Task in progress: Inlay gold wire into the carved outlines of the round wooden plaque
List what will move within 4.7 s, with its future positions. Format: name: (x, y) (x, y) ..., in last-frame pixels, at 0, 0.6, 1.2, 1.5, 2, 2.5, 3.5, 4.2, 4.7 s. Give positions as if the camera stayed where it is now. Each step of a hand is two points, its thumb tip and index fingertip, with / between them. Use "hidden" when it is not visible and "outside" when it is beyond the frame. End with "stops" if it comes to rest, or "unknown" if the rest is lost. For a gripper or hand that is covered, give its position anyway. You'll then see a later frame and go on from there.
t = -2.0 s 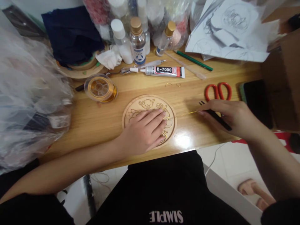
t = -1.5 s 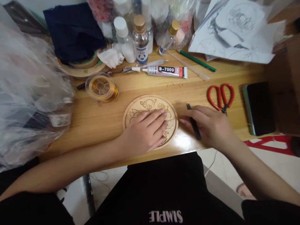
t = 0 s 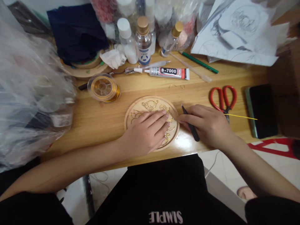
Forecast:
black tweezers: (191, 124) (185, 128) stops
strand of gold wire: (226, 114) (173, 121) (172, 121) (171, 121) (222, 131) (220, 123) (172, 122) stops
right hand: (183, 119)/(177, 120) (176, 122)/(175, 122) stops

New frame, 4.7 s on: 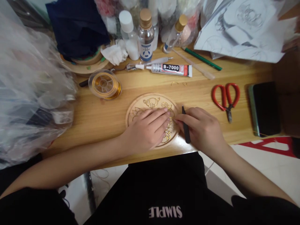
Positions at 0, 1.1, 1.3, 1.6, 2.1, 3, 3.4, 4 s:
black tweezers: (186, 126) (186, 126) (186, 126) (186, 126) (187, 126) (207, 128) (205, 132) (195, 125)
strand of gold wire: (173, 118) (226, 122) (173, 118) (174, 119) (174, 118) (184, 119) (181, 120) (172, 120)
right hand: (179, 120)/(175, 119) (179, 120)/(174, 118) (178, 120)/(174, 119) (179, 123)/(175, 120) (179, 122)/(175, 119) (194, 122)/(187, 111) (186, 128)/(186, 119) (180, 127)/(177, 121)

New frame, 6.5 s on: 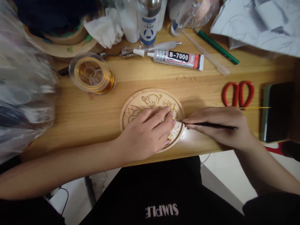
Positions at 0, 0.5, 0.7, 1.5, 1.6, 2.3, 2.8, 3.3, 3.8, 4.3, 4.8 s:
strand of gold wire: (230, 108) (225, 105) (223, 102) (245, 99) (245, 102) (183, 119) (183, 119) (183, 119) (183, 118) (250, 116) (250, 120)
right hand: (190, 130)/(184, 124) (193, 128)/(185, 128) (195, 128)/(185, 129) (191, 120)/(189, 116) (188, 119)/(187, 117) (194, 119)/(187, 120) (194, 119)/(187, 119) (192, 119)/(188, 119) stops

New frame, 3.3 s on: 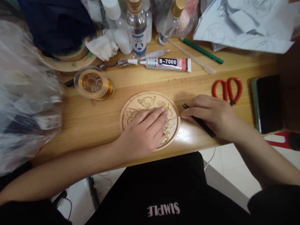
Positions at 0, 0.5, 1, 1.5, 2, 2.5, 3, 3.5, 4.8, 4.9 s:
black tweezers: (200, 121) (200, 121) (199, 122) (199, 125) (198, 126) (197, 128) (197, 127) (221, 128) (193, 135) (193, 135)
strand of gold wire: (177, 116) (177, 116) (234, 107) (235, 111) (236, 110) (246, 113) (252, 116) (251, 114) (217, 106) (217, 106)
right hand: (185, 116)/(182, 117) (185, 116)/(182, 117) (185, 116)/(182, 118) (185, 117)/(182, 118) (186, 117)/(184, 118) (188, 117)/(186, 120) (186, 118)/(184, 118) (217, 122)/(193, 112) (178, 124)/(180, 117) (178, 125)/(180, 118)

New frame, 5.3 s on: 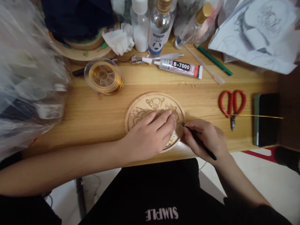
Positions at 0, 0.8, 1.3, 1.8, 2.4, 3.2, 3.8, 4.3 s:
black tweezers: (199, 141) (196, 141) (203, 138) (204, 132) (202, 134) (200, 138) (202, 143) (200, 142)
strand of gold wire: (227, 115) (231, 116) (228, 94) (228, 94) (229, 95) (232, 113) (232, 112) (230, 109)
right hand: (184, 131)/(184, 128) (184, 133)/(181, 135) (187, 136)/(188, 131) (185, 133)/(184, 128) (184, 132)/(185, 127) (183, 132)/(185, 129) (187, 129)/(186, 131) (185, 130)/(185, 131)

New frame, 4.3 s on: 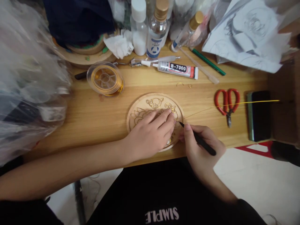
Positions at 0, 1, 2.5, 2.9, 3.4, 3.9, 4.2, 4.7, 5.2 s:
black tweezers: (199, 139) (195, 141) (192, 138) stops
strand of gold wire: (225, 106) (227, 97) (221, 97) stops
right hand: (184, 127)/(184, 129) (182, 133)/(182, 129) (187, 134)/(180, 120) (187, 133)/(180, 122) (188, 132)/(180, 121) (187, 132)/(180, 121) (188, 132)/(180, 120) stops

